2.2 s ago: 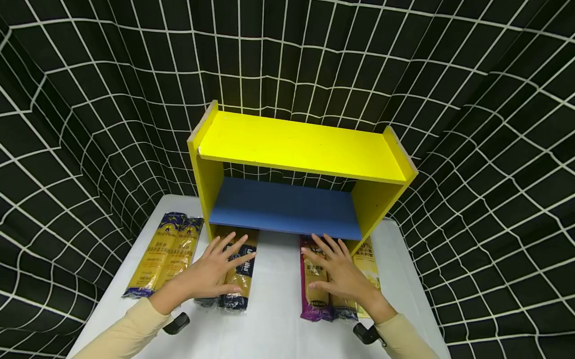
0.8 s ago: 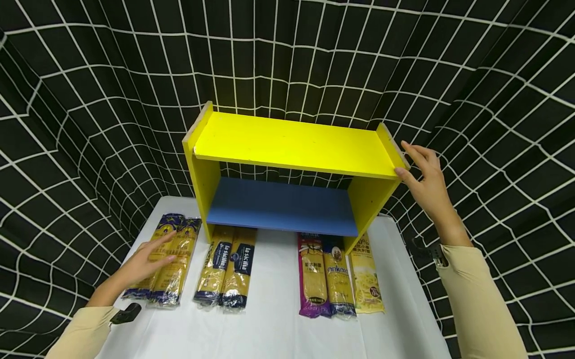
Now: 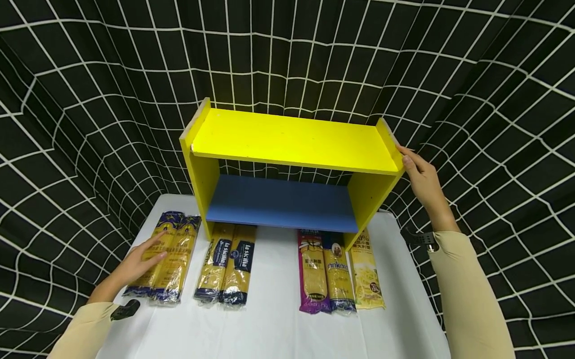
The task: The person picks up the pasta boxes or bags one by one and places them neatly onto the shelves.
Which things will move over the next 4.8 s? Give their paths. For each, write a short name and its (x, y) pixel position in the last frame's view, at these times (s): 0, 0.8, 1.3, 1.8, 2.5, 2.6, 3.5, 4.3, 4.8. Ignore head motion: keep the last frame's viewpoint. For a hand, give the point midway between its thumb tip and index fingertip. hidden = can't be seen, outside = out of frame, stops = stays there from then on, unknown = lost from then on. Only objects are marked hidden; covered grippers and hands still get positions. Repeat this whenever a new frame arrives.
yellow spaghetti bag with blue ends: (155, 252) (155, 252) (156, 251) (155, 250) (155, 249) (155, 249) (154, 247) (158, 226) (156, 207)
left hand: (169, 242) (156, 251) (156, 254) (160, 252) (162, 253) (162, 253) (161, 249) (164, 225) (160, 206)

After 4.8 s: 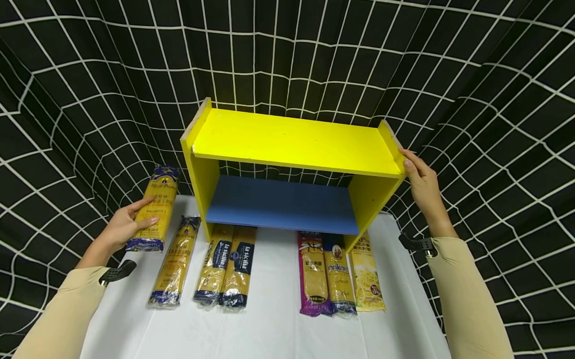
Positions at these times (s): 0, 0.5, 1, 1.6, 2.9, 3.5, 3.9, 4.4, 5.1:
yellow spaghetti bag with blue ends: (155, 208) (151, 186) (144, 163) (151, 136) (207, 133) (206, 142) (207, 145) stops
left hand: (160, 207) (154, 184) (147, 159) (153, 130) (212, 125) (212, 135) (213, 137) (217, 140) (213, 143)

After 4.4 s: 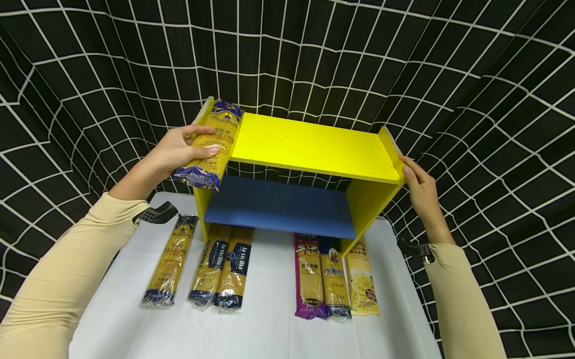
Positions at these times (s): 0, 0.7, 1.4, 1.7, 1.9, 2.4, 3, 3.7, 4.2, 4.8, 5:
left hand: (221, 139) (217, 142) (203, 152) (204, 159) (205, 162) (207, 159) (210, 151) (209, 150) (189, 147) (178, 203) (177, 223)

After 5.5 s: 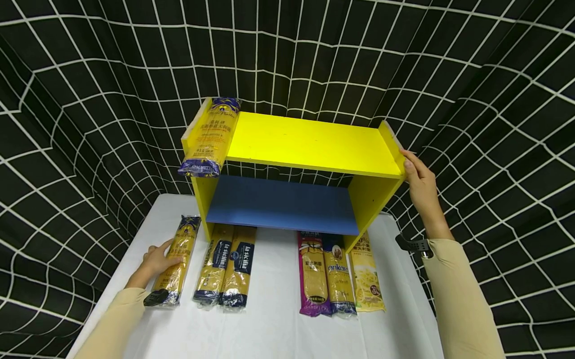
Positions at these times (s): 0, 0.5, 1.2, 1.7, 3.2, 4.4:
yellow spaghetti bag with blue ends: (177, 259) (177, 259) (179, 256) (179, 256) (175, 245) (169, 195)
left hand: (182, 248) (185, 250) (192, 247) (190, 251) (180, 241) (171, 188)

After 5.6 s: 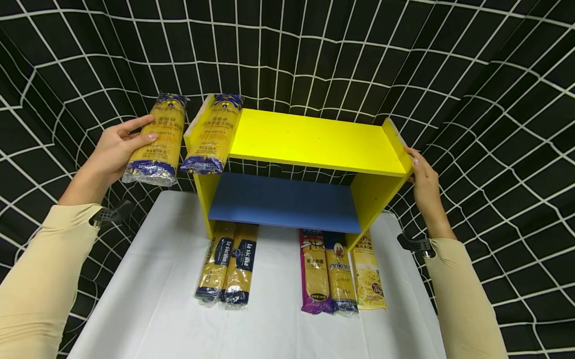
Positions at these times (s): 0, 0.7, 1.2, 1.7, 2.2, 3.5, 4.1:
yellow spaghetti bag with blue ends: (159, 140) (170, 118) (214, 122) (258, 132) (277, 145) (273, 152) (272, 152)
left hand: (160, 126) (174, 102) (217, 102) (262, 114) (283, 131) (279, 141) (274, 138)

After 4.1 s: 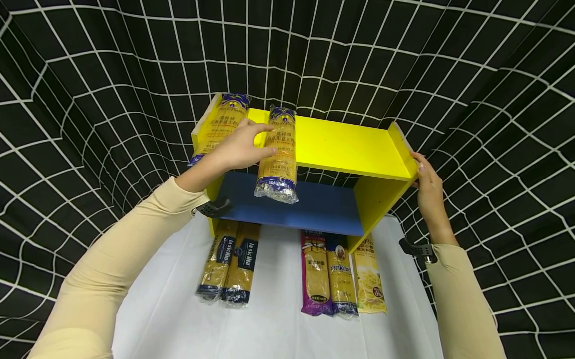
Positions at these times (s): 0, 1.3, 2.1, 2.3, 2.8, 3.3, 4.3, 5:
yellow spaghetti bag with blue ends: (279, 153) (280, 153) (278, 154) (279, 154) (279, 149) (280, 147) (283, 140) (283, 141)
left hand: (281, 139) (277, 171) (280, 175) (279, 173) (281, 169) (281, 165) (283, 155) (278, 151)

